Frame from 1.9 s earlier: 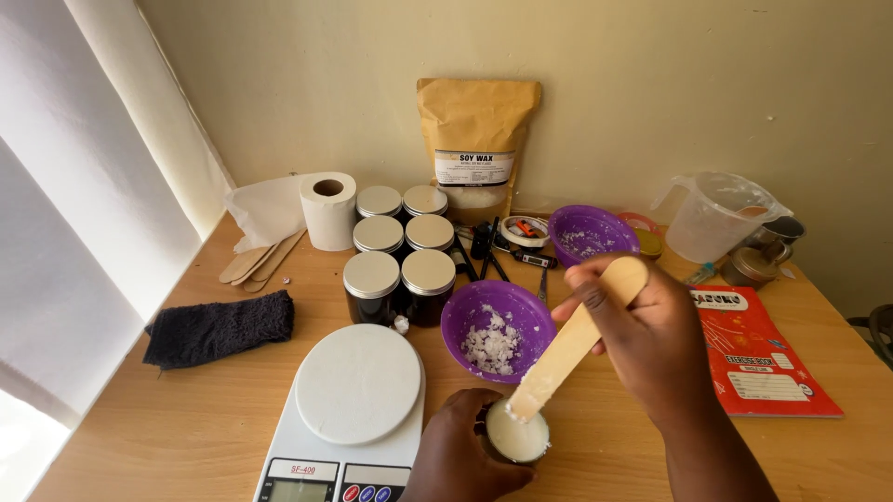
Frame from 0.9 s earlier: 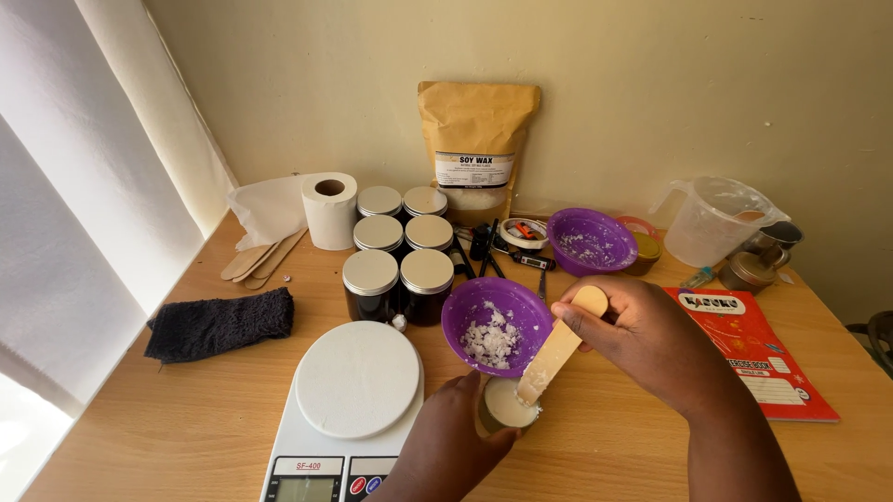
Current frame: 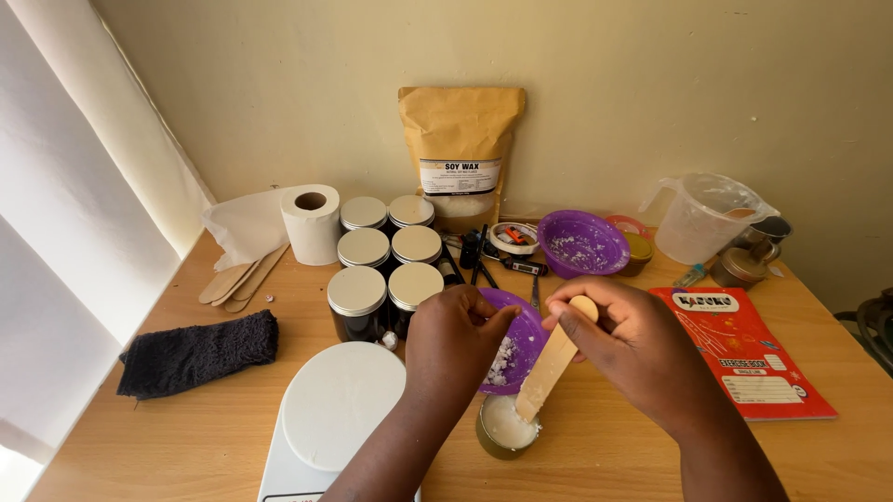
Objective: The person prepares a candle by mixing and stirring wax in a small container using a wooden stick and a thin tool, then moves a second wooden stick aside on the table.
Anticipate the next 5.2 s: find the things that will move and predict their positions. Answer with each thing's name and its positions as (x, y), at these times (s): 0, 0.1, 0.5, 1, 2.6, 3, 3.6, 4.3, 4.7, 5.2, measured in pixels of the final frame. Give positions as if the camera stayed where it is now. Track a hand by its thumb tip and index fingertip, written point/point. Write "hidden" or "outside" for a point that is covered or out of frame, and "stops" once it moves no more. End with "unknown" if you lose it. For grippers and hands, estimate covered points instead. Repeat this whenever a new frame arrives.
wooden stirring stick: (555, 358) (551, 354) (544, 355) (546, 358) (547, 361) (538, 363) (559, 363) (596, 360) stops
purple bowl with wax flakes: (511, 343) (511, 343) (511, 343) (511, 343) (511, 343) (511, 343) (511, 343) (511, 343) (485, 331) (492, 310)
left hand: (514, 311)/(488, 330) (498, 327)/(511, 296) (512, 294)/(464, 339) (524, 321)/(501, 340) (548, 374)/(542, 360) (550, 369)/(535, 370) (522, 447)/(468, 359) (516, 466)/(481, 390) (499, 410)/(477, 366) (511, 476)/(483, 371)
right hand: (554, 309)/(544, 320) (559, 301)/(546, 300) (551, 304)/(535, 314) (553, 308)/(539, 319) outside (557, 351)/(575, 324) (565, 338)/(538, 325) (612, 329)/(597, 311) (624, 327)/(609, 304) (638, 320)/(611, 314)

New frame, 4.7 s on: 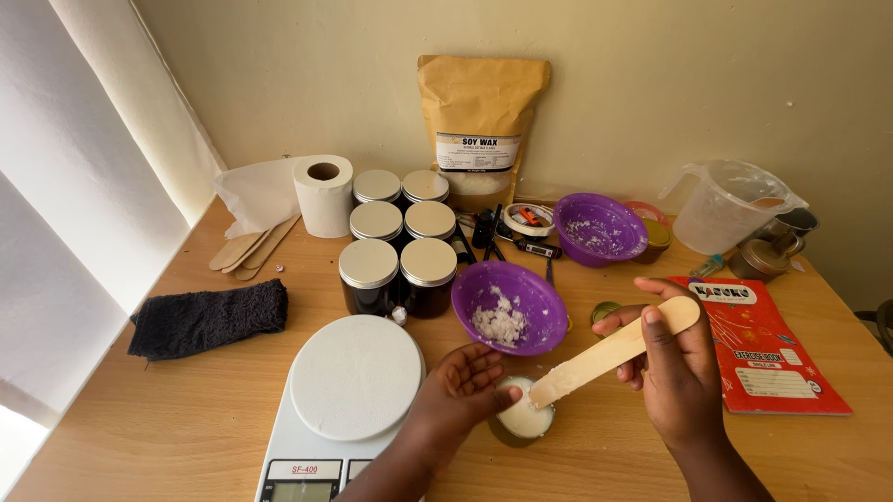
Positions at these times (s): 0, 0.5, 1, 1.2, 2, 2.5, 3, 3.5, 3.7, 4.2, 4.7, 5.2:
wooden stirring stick: (614, 351) (614, 351) (625, 345) (616, 346) (610, 338) (599, 341) (592, 345) (595, 346) (618, 332) (611, 314) (590, 325) (598, 331)
small tin of wax: (522, 413) (522, 413) (516, 397) stops
purple bowl with wax flakes: (509, 308) (511, 290) stops
left hand: (516, 390)/(492, 346) (526, 455)/(498, 351) (529, 437)/(514, 370) stops
right hand: (651, 312)/(634, 289) (666, 306)/(636, 299) (680, 315)/(653, 311) (663, 317)/(640, 318) (658, 295)/(639, 305) (645, 295)/(628, 306) (637, 296)/(620, 308) (642, 296)/(626, 310) (668, 284)/(647, 296) (645, 266)/(625, 279) (610, 276)/(599, 291) (629, 276)/(617, 292)

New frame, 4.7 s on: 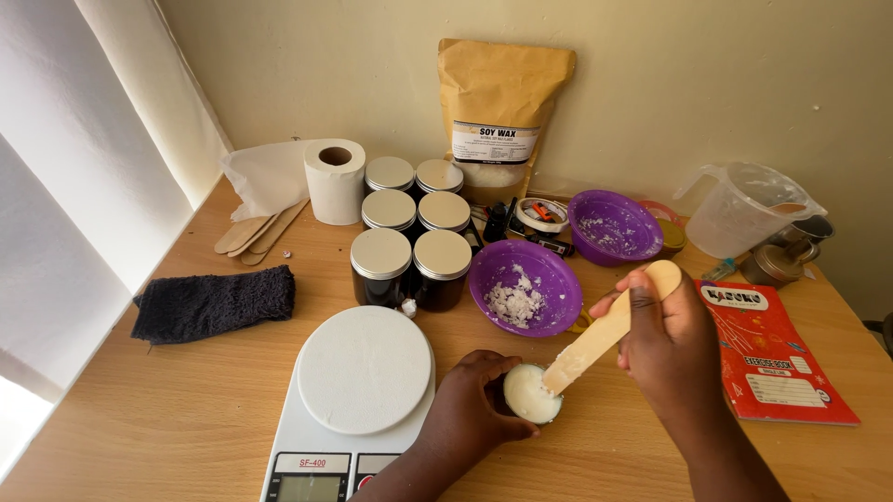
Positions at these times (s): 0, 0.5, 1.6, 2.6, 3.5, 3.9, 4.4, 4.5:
wooden stirring stick: (611, 328) (616, 334) (617, 344) (593, 351) (637, 341) (638, 347) (618, 339) (613, 339)
right hand: (636, 279)/(622, 293) (652, 279)/(638, 295) (665, 299)/(647, 309) (643, 306)/(625, 316) (694, 304)/(666, 313) (688, 315)/(664, 320) (668, 301)/(646, 309) (663, 296)/(642, 306)

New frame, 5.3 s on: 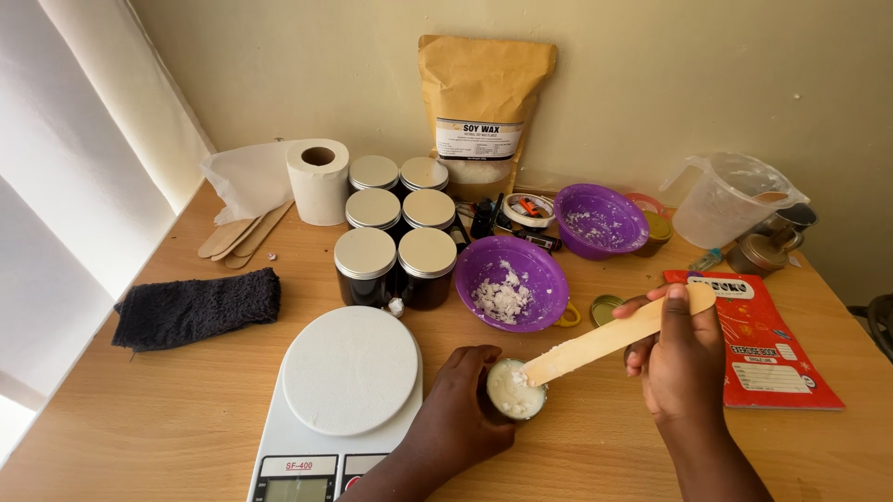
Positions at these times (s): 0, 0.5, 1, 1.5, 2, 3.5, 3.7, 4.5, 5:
wooden stirring stick: (618, 333) (609, 340) (586, 343) (625, 334) (615, 332) (595, 332) (591, 335) (605, 334) (596, 339)
left hand: (514, 427)/(498, 354) (520, 422)/(501, 365) (513, 421)/(503, 362) (520, 428)/(499, 361) (517, 429)/(506, 362) (499, 433)/(514, 368) (490, 428)/(490, 340) (509, 439)/(503, 371) (504, 439)/(499, 351)
right hand: (678, 289)/(653, 301) (650, 301)/(632, 311) (636, 295)/(618, 307) (685, 294)/(657, 305) (670, 294)/(643, 304) (648, 287)/(622, 300) (642, 286)/(619, 299) (656, 292)/(632, 304) (644, 291)/(623, 305)

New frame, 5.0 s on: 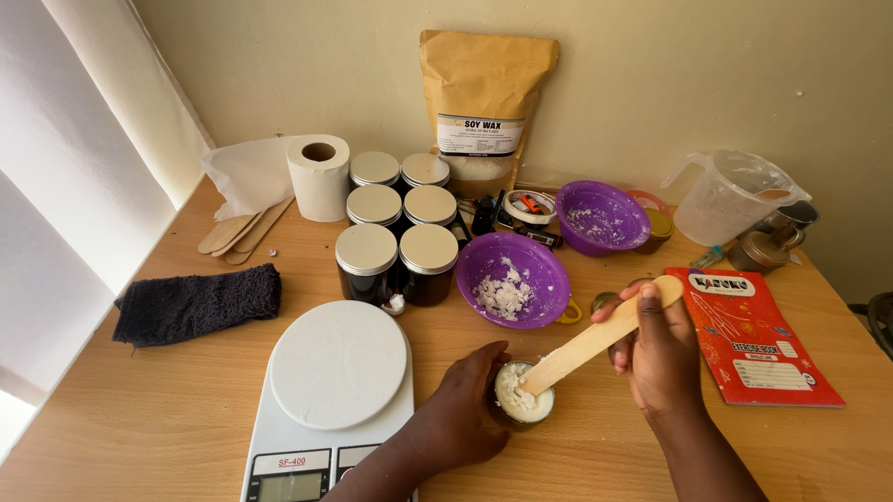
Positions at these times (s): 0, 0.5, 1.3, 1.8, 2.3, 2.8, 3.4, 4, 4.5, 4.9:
wooden stirring stick: (600, 335) (619, 337) (612, 334) (611, 336) (591, 331) (622, 335) (593, 331) (637, 273) (632, 266) (611, 271)
small tin of wax: (522, 393) (522, 393) (521, 392) (519, 393) (520, 391) (520, 390) (518, 391) (509, 285) (515, 251) (514, 253)
left hand: (507, 433)/(503, 346) (521, 437)/(507, 375) (518, 445)/(504, 356) (507, 429)/(516, 365) (498, 424)/(495, 339) (518, 434)/(503, 366) (503, 423)/(503, 349) (511, 326)/(505, 254) (489, 274)/(523, 221) (477, 269)/(524, 224)
right hand: (650, 287)/(628, 300) (668, 296)/(643, 306) (663, 292)/(638, 304) (661, 296)/(638, 304) (641, 284)/(618, 298) (669, 299)/(645, 306) (647, 284)/(622, 298) (675, 260)/(665, 274) (662, 259)/(651, 269) (642, 261)/(629, 269)

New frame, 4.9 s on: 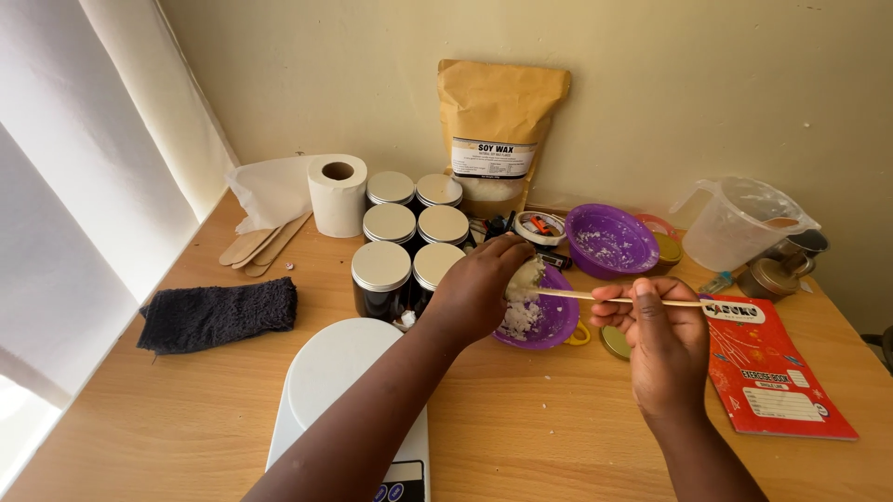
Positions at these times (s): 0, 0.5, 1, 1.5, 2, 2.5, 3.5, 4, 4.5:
wooden stirring stick: (617, 297) (624, 299) (620, 312) (655, 294) (642, 299) (663, 295) (642, 302) (642, 298) (659, 293)
small tin of wax: (522, 276) (522, 281) (528, 286) (530, 279) (535, 282) (541, 285) (538, 283) (541, 290) (533, 277)
left hand: (486, 291)/(532, 249) (486, 297)/(534, 254) (512, 312)/(535, 252) (510, 306)/(536, 250) (520, 312)/(540, 257) (538, 320)/(539, 256) (501, 299)/(550, 260) (523, 293)/(576, 274) (505, 285)/(551, 257)
right hand: (647, 289)/(634, 295) (640, 293)/(632, 298) (630, 316)/(624, 321) (689, 281)/(668, 288) (663, 287)/(655, 297) (718, 290)/(697, 293) (665, 290)/(663, 299) (657, 279)/(649, 290) (718, 263)/(699, 280)

